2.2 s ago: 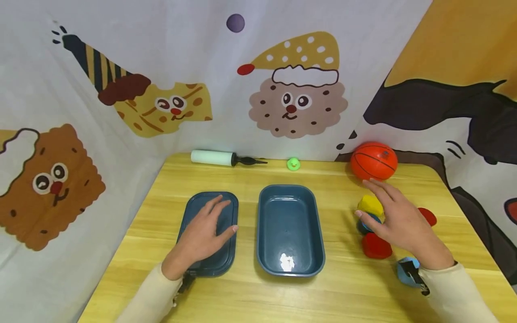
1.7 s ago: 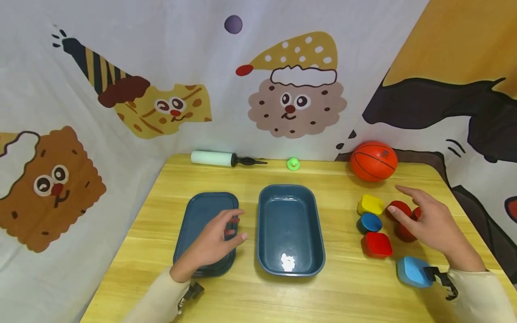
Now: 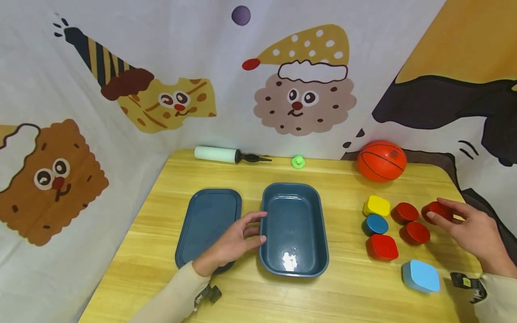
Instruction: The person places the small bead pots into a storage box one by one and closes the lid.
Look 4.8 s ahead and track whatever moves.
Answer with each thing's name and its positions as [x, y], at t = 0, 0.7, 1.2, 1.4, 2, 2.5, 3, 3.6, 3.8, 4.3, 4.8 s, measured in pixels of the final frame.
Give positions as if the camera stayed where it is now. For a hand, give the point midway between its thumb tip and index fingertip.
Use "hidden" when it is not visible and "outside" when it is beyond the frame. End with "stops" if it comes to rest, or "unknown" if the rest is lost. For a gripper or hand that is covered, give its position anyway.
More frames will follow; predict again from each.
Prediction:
round red bead pot: [437, 213] [399, 205] [340, 209] [324, 212] [283, 246] [278, 253] stops
right hand: [439, 208] [394, 200] [335, 210] [318, 215] [278, 250] [274, 257] [280, 245] [335, 219] [363, 213] [417, 212] [424, 220]

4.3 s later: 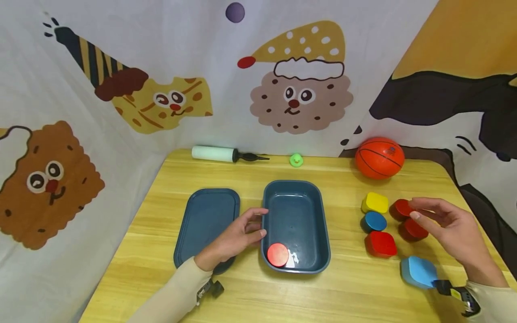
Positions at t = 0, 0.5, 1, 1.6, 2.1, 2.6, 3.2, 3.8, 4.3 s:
round red bead pot: [413, 231] [413, 231] [412, 231] [417, 228] [418, 212] [371, 203] [325, 213] [303, 240] [300, 252]
right hand: [415, 209] [423, 216] [417, 228] [421, 224] [421, 209] [375, 201] [326, 214] [302, 242] [300, 257]

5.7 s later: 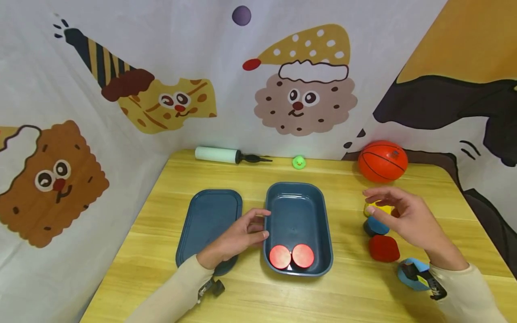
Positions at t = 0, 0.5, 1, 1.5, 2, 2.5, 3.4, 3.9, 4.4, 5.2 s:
round red bead pot: [405, 213] [405, 213] [405, 213] [406, 213] [407, 210] [409, 202] [348, 199] [316, 206] [291, 216] [278, 233]
right hand: [368, 203] [412, 194] [412, 201] [406, 210] [408, 207] [409, 199] [349, 198] [314, 207] [288, 218] [273, 235]

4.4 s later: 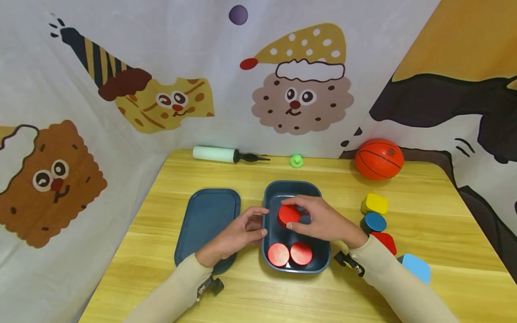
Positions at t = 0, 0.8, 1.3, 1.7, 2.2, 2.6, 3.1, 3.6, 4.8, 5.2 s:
round red bead pot: [289, 214] [276, 232] stops
light blue square bead pot: [416, 268] [416, 268] [416, 268] [416, 268] [416, 268] [416, 268] [416, 268] [416, 268] [415, 265] [420, 249]
right hand: [285, 216] [271, 233] [273, 230] [289, 218] [327, 206] [362, 205] [399, 216] [410, 239] [414, 263] [420, 248]

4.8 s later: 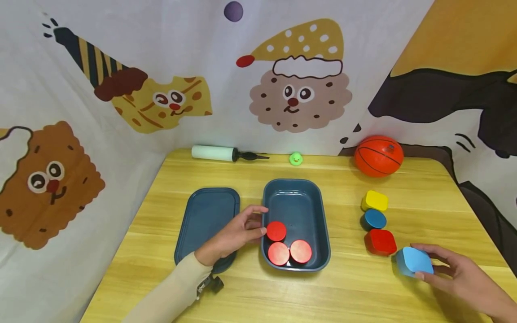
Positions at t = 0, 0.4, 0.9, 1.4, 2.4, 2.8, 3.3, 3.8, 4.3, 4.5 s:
light blue square bead pot: [414, 262] [420, 245] [391, 215] [352, 201] [302, 217] [297, 228] stops
right hand: [414, 260] [420, 244] [393, 214] [354, 202] [299, 219] [293, 230] [293, 234] [303, 223] [335, 214] [349, 212]

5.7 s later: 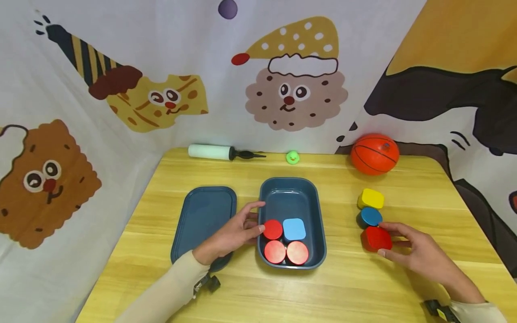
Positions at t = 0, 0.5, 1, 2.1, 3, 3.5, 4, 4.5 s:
red square bead pot: [376, 239] [378, 237] [375, 220] [297, 193] [272, 209] stops
right hand: [381, 241] [383, 241] [381, 223] [300, 195] [274, 212] [275, 210] [296, 202] [338, 196]

